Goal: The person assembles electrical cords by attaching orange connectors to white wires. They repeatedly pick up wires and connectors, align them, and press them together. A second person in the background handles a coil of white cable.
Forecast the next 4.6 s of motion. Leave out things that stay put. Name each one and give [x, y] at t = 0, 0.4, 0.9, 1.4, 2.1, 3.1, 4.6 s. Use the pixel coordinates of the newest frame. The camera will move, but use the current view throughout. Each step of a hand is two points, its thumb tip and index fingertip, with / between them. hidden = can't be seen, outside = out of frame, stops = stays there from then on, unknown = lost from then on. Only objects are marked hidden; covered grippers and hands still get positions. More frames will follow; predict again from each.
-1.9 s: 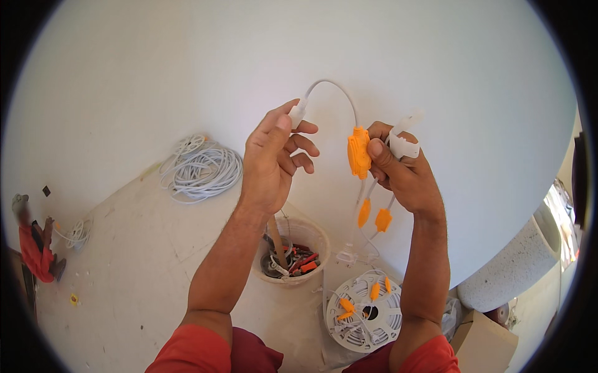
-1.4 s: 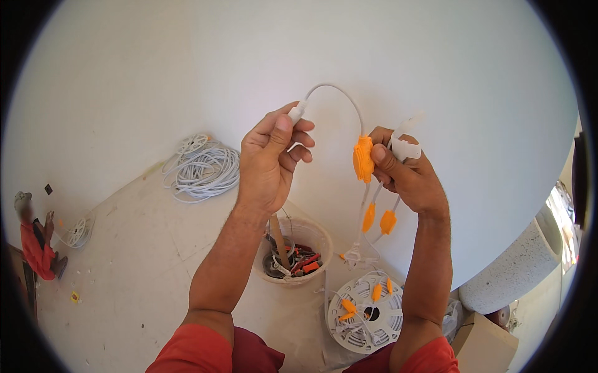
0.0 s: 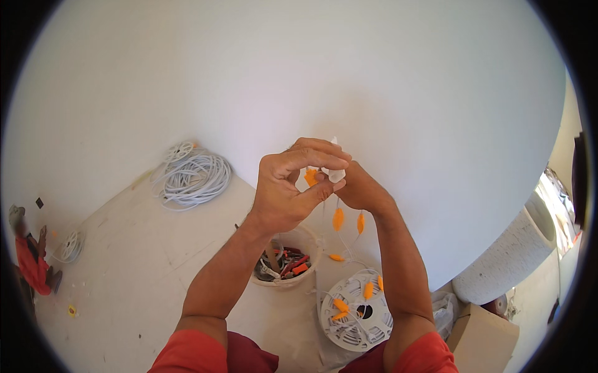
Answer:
white power cord with orange housing and narrow sleeve connector: [311, 177] [309, 180] [306, 182] [313, 185] [314, 187] [293, 203] [301, 254]
white power cord with orange housing and clip connector: [338, 220] [337, 221] [335, 223] [336, 221] [339, 222] [324, 232] [339, 188]
white power cord with orange housing and clip connector: [361, 223] [359, 226] [358, 227] [361, 225] [361, 225] [347, 233] [365, 213]
left hand: [338, 187]/[343, 166] [342, 187]/[344, 164] [339, 186]/[338, 164] [321, 158]/[319, 135] [288, 148]/[302, 120] [298, 155]/[294, 128] [338, 175]/[352, 191]
right hand: [324, 178]/[318, 170] [324, 181]/[315, 174] [320, 183]/[312, 177] [317, 179]/[322, 180] [318, 179]/[328, 185] [295, 196]/[308, 199] [397, 97]/[366, 117]

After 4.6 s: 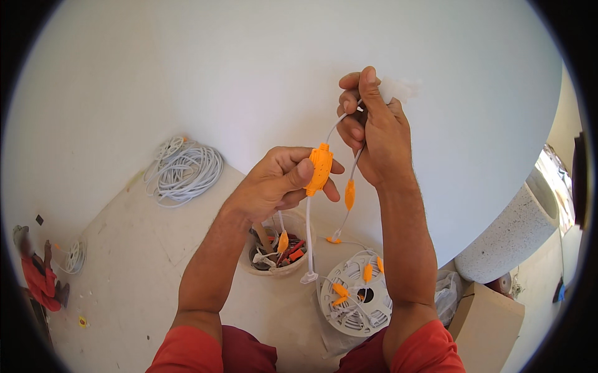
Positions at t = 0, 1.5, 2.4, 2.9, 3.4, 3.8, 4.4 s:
white power cord with orange housing and narrow sleeve connector: [283, 242] [288, 230] [305, 246] [301, 214] [280, 206] [280, 207] [279, 211]
white power cord with orange housing and clip connector: [319, 169] [322, 161] [323, 169] [236, 126] [224, 127] [223, 127] [233, 129]
white power cord with orange housing and clip connector: [349, 194] [354, 191] [338, 210] [290, 147] [283, 141] [283, 132] [284, 127]
left hand: [314, 155]/[336, 171] [330, 181]/[321, 165] [343, 180]/[335, 186] [263, 118]/[269, 125] [246, 118]/[256, 122] [243, 117]/[257, 119] [257, 123]/[266, 124]
right hand: [374, 65]/[344, 90] [386, 64]/[354, 83] [356, 69]/[331, 91] [290, 144]/[290, 141] [286, 171]/[292, 145] [291, 152]/[296, 128] [302, 117]/[303, 151]

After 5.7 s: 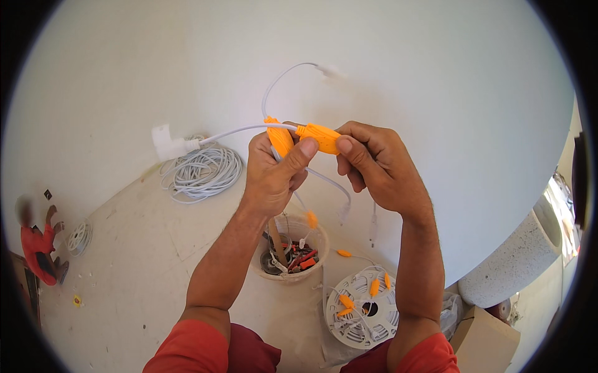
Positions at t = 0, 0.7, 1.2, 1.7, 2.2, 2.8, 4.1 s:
white power cord with orange housing and narrow sleeve connector: [311, 220] [309, 229] [302, 219] [303, 218] [305, 222] [306, 220] [318, 233]
white power cord with orange housing and clip connector: [278, 137] [293, 129] [310, 126] [312, 127] [302, 127] [301, 130] [313, 139]
white power cord with orange housing and clip connector: [320, 138] [334, 120] [336, 115] [326, 118] [311, 123] [310, 125] [321, 131]
left hand: [308, 139]/[311, 140] [286, 126]/[313, 116] [318, 131]/[323, 129] [313, 133]/[317, 129] [303, 129]/[309, 122] [303, 134]/[309, 124] [316, 131]/[321, 142]
right hand: [339, 135]/[338, 158] [341, 126]/[339, 140] [339, 124]/[335, 128] [332, 134]/[332, 105] [323, 141]/[319, 110] [322, 143]/[320, 122] [317, 151]/[323, 122]

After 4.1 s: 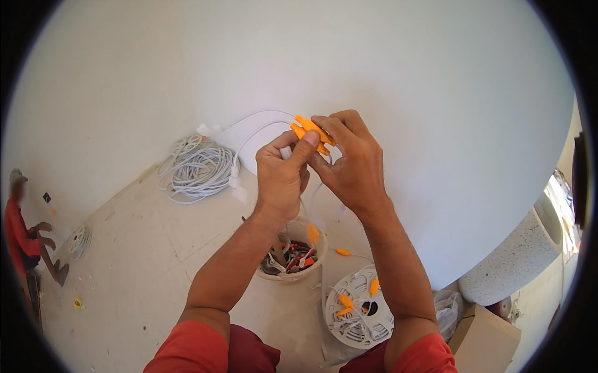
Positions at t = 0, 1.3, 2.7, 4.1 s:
white power cord with orange housing and narrow sleeve connector: [313, 234] [285, 235] [288, 234] [294, 232]
white power cord with orange housing and clip connector: [306, 138] [333, 132] [337, 136] [315, 162]
white power cord with orange housing and clip connector: [315, 130] [334, 125] [339, 129] [321, 157]
left hand: [310, 129]/[315, 141] [324, 130]/[319, 139] [325, 128]/[321, 140] [286, 113]/[307, 129]
right hand: [312, 150]/[317, 120] [336, 142]/[342, 131] [334, 148]/[344, 144] [311, 171]/[323, 166]

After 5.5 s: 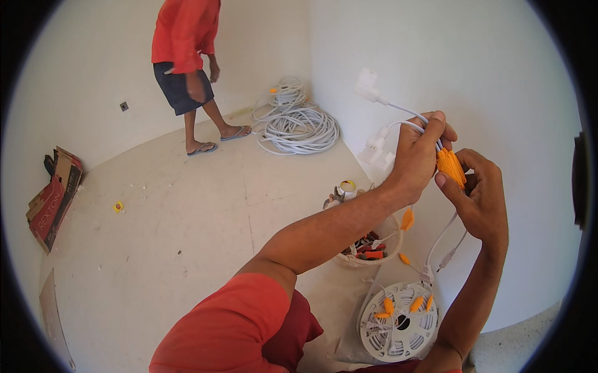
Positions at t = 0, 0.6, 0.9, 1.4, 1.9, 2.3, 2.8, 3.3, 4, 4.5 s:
white power cord with orange housing and narrow sleeve connector: [407, 219] [405, 219] [405, 219] [403, 220] [403, 220] [403, 205] [407, 204] [407, 214] [447, 204] [420, 190]
white power cord with orange housing and clip connector: [448, 169] [446, 169] [445, 170] [445, 170] [447, 170] [458, 171] [430, 186] [413, 204] [455, 189] [436, 177]
white power cord with orange housing and clip connector: [455, 166] [453, 166] [453, 167] [452, 167] [454, 168] [464, 168] [439, 185] [425, 188] [464, 176] [485, 181]
left hand: [439, 110]/[449, 137] [439, 114]/[445, 134] [440, 113]/[445, 133] [440, 114]/[446, 135] [442, 116]/[444, 132] [419, 92]/[422, 106] [407, 87]/[422, 106] [414, 92]/[429, 109] [465, 141]/[456, 113] [438, 139]/[458, 136]
right hand: [439, 178]/[449, 170] [438, 177]/[448, 170] [436, 177]/[446, 170] [436, 178]/[447, 169] [441, 179]/[451, 176] [450, 180]/[461, 179] [417, 202]/[424, 185] [403, 187]/[400, 192] [460, 152]/[443, 166] [493, 141]/[476, 162]

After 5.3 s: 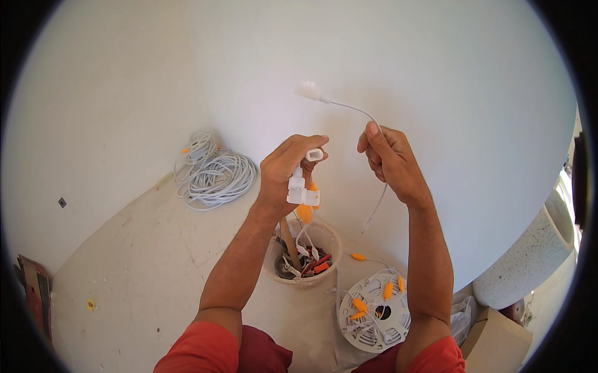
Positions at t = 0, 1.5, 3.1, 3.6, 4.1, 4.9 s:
white power cord with orange housing and narrow sleeve connector: [304, 213] [287, 225] hidden hidden [279, 203] [338, 227]
white power cord with orange housing and clip connector: [313, 193] [296, 227] hidden hidden [281, 210] [339, 233]
white power cord with orange housing and clip connector: [383, 159] [393, 150] [428, 137] [369, 145] [309, 148] [437, 184]
left hand: [318, 151]/[322, 138] [316, 155]/[306, 114] unknown
right hand: [372, 119]/[366, 156] [380, 126]/[374, 159] [421, 132]/[415, 152] [360, 135]/[355, 172] [271, 124]/[321, 177] [417, 149]/[425, 202]

